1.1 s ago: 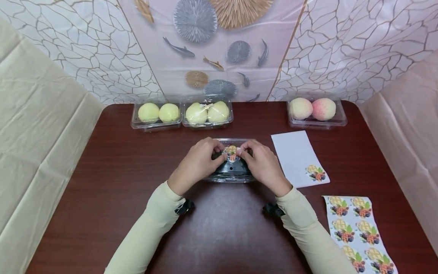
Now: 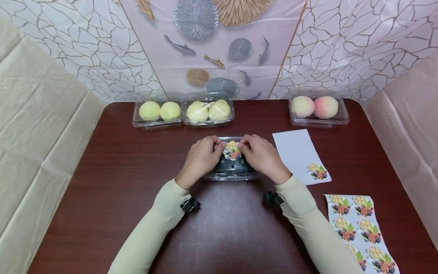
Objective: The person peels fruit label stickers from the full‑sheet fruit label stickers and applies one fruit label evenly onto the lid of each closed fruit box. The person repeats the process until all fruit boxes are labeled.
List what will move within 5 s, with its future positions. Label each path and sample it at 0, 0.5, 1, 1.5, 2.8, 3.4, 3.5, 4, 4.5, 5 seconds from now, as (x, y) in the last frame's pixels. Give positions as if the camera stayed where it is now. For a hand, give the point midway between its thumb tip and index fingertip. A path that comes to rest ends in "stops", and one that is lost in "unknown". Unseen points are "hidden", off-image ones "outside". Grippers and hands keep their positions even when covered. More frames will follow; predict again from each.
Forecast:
clear box of dark avocados: (231, 161) (231, 161) (231, 161) (231, 161) (231, 161) (231, 161) (231, 161) (234, 158) (242, 152) (254, 139)
round fruit label sticker: (232, 150) (232, 151) (231, 151) (230, 151) (234, 152) (234, 152) (234, 152) (234, 152) (242, 146) (254, 133)
left hand: (227, 147) (227, 147) (227, 145) (229, 143) (230, 146) (239, 154) (239, 154) (231, 154) (235, 148) (247, 138)
right hand: (244, 147) (238, 144) (237, 146) (237, 147) (250, 142) (239, 152) (239, 152) (243, 153) (258, 150) (270, 138)

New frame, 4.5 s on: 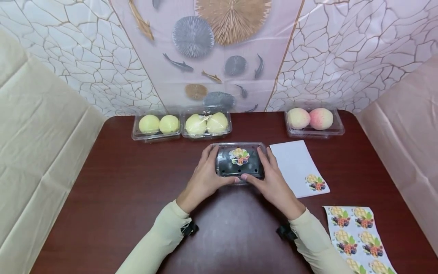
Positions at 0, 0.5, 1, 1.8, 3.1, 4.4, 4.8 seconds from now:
clear box of dark avocados: (238, 163) (251, 150) (262, 144) (258, 134) (256, 124) stops
round fruit label sticker: (239, 157) (251, 144) (262, 137) (259, 128) (257, 113) stops
left hand: (233, 159) (244, 148) (252, 144) (250, 138) (246, 130) (192, 134) (191, 140)
right hand: (255, 160) (267, 148) (278, 140) (277, 141) (267, 139) (231, 131) (230, 137)

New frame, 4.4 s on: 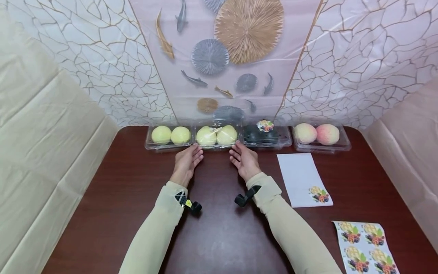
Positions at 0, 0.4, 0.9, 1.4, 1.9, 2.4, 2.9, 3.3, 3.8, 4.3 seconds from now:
clear box of yellow pears: (217, 135) (216, 140) (216, 148) (219, 163) (231, 179) (239, 186) (244, 190) stops
left hand: (203, 144) (202, 150) (201, 158) (201, 176) (210, 193) (219, 200) (225, 208) (225, 207) (231, 215) (240, 236)
right hand: (240, 141) (239, 148) (241, 158) (245, 177) (260, 193) (270, 202) (276, 208) (282, 210) (363, 226) unknown

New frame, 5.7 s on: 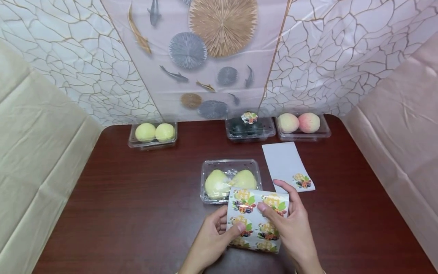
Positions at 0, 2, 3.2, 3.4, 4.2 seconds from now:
full sheet of fruit stickers: (257, 220) (330, 202) (335, 194) stops
white sticker backing sheet: (287, 166) (287, 166) (275, 149) (255, 159) (225, 186)
round fruit label sticker: (302, 180) (302, 180) (281, 169) (264, 184) (239, 190)
left hand: (248, 215) (233, 207) (235, 201) (230, 186) (218, 182)
right hand: (269, 190) (331, 173) (285, 151) (269, 162) (252, 199)

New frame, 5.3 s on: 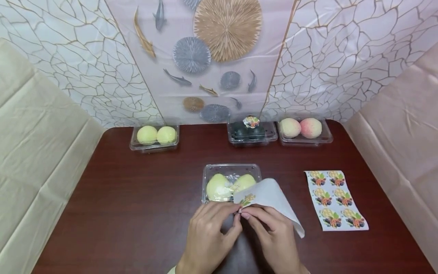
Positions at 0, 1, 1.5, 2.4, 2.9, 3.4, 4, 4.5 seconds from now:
white sticker backing sheet: (270, 200) (277, 192) (294, 171) (296, 175) stops
round fruit label sticker: (247, 201) (222, 193) (220, 192) (227, 195) (226, 201) stops
left hand: (242, 208) (218, 195) (213, 192) (228, 203) (220, 200) stops
right hand: (246, 211) (300, 183) (326, 176) (236, 204) (239, 207) (238, 201) (236, 205) (236, 201)

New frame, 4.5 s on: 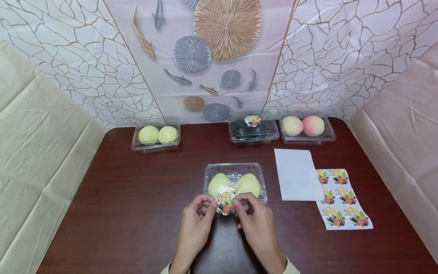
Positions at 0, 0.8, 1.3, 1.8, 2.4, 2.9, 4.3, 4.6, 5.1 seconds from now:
round fruit label sticker: (225, 203) (224, 188) (225, 183) (224, 180) (226, 181) (229, 190) (230, 189) (228, 185) (228, 180)
left hand: (221, 202) (221, 186) (221, 182) (220, 178) (220, 180) (223, 189) (225, 187) (223, 184) (224, 178)
right hand: (238, 201) (237, 185) (237, 180) (236, 176) (237, 178) (240, 187) (240, 187) (239, 184) (240, 178)

